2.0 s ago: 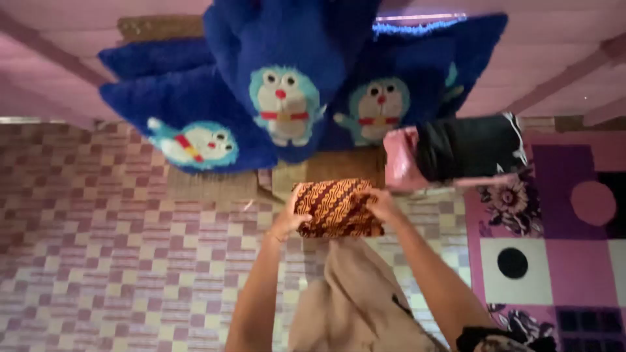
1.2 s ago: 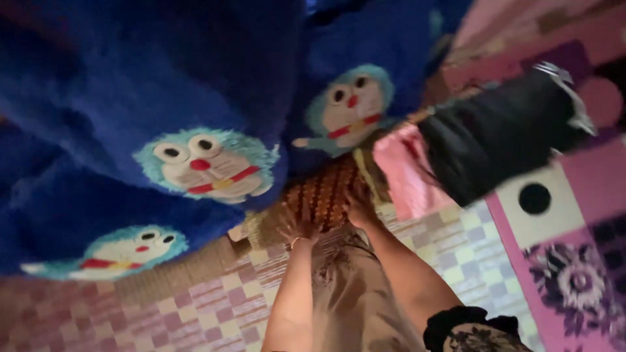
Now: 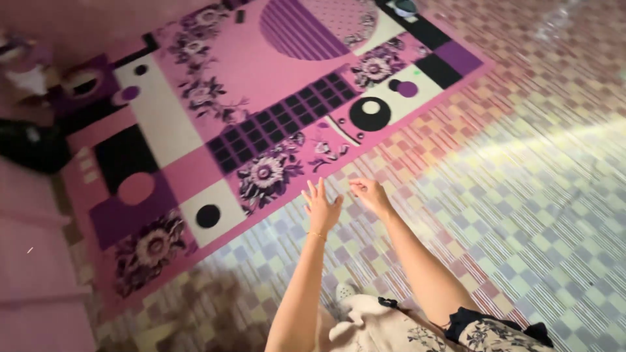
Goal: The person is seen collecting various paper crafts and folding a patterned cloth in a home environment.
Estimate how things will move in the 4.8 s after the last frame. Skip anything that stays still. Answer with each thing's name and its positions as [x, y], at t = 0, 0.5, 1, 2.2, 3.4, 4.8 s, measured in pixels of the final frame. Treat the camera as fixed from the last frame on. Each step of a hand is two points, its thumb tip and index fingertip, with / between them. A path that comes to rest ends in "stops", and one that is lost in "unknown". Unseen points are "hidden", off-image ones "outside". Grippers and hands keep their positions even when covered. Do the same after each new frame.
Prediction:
left hand: [344, 200]/[322, 178] [366, 113]/[351, 96] [399, 38]/[388, 24] outside outside outside
right hand: [351, 189]/[349, 184] [392, 101]/[390, 99] [421, 33]/[420, 30] outside outside outside

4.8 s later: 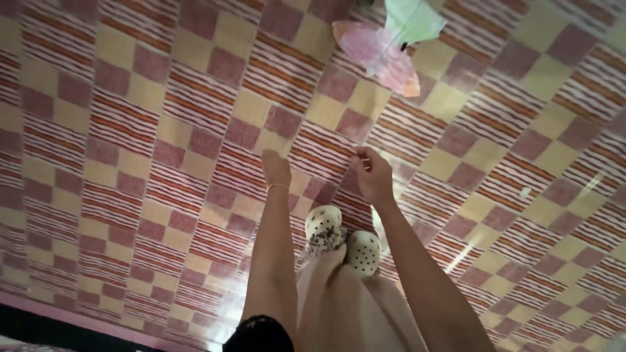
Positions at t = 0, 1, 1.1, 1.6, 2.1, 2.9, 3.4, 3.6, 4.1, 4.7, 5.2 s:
left hand: [278, 153]/[276, 151] outside outside outside outside unknown
right hand: [354, 156]/[353, 149] outside outside outside outside unknown

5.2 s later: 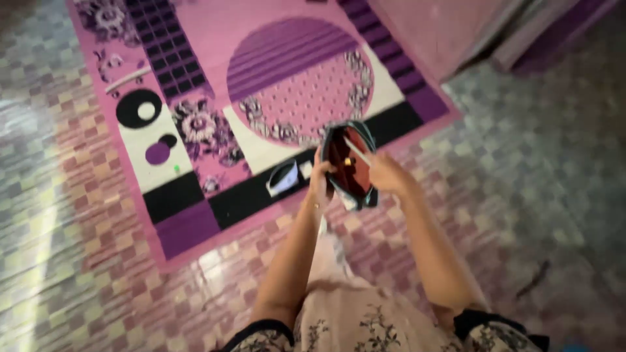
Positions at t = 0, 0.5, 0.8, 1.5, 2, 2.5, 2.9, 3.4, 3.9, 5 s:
Nike zippered pencil case: [349, 164] [341, 53] outside outside outside outside outside outside outside outside
left hand: [332, 167]/[327, 139] [329, 55]/[334, 41] outside outside outside outside outside outside outside outside
right hand: [371, 162]/[365, 156] [352, 51]/[349, 41] outside outside outside outside outside outside outside outside

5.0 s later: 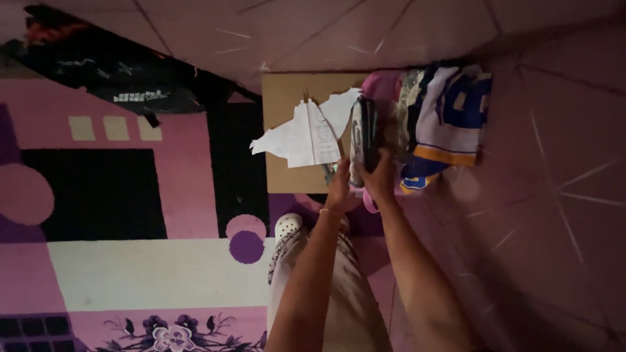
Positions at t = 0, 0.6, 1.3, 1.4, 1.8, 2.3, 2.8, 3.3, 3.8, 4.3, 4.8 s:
Nike zippered pencil case: [363, 139] [378, 114] [372, 108] [371, 106] [366, 115] [366, 115] hidden hidden hidden hidden hidden
left hand: [350, 165]/[354, 155] [343, 145]/[353, 141] [347, 138]/[348, 132] [346, 136]/[346, 129] [319, 174]/[320, 155] outside outside outside outside outside outside
right hand: [356, 160]/[380, 146] [380, 133]/[398, 120] [380, 130]/[397, 105] [375, 131]/[398, 106] [352, 174]/[363, 147] outside outside outside outside outside outside

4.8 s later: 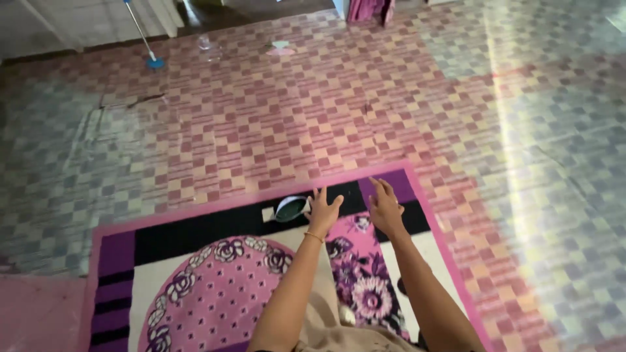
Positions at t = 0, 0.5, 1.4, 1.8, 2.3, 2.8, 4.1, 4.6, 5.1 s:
green-handled scissors: hidden [271, 45] [271, 45] [271, 45] [271, 45] [271, 45] outside outside [341, 40]
left hand: [343, 197]/[323, 183] [336, 88]/[321, 83] [292, 1]/[278, 7] outside [257, 11]/[256, 10] [266, 62]/[266, 62] outside outside [336, 55]/[344, 63]
right hand: [370, 196]/[372, 176] [364, 90]/[360, 74] outside outside [278, 7]/[274, 5] [276, 59]/[273, 55] outside outside [333, 49]/[341, 54]

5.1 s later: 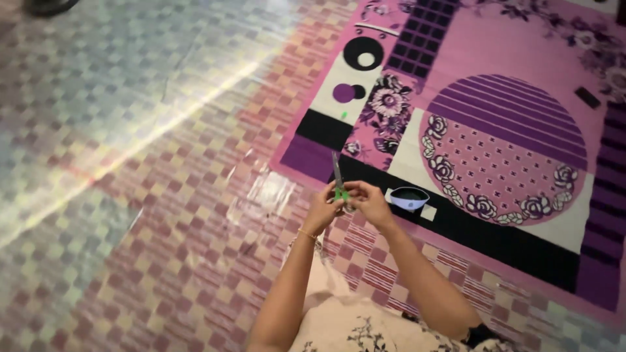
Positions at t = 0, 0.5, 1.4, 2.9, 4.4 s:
green-handled scissors: [339, 188] [401, 81] outside outside outside
left hand: [344, 196]/[342, 180] [395, 101]/[400, 89] outside outside outside
right hand: [347, 199]/[344, 185] [403, 97]/[403, 87] outside outside outside

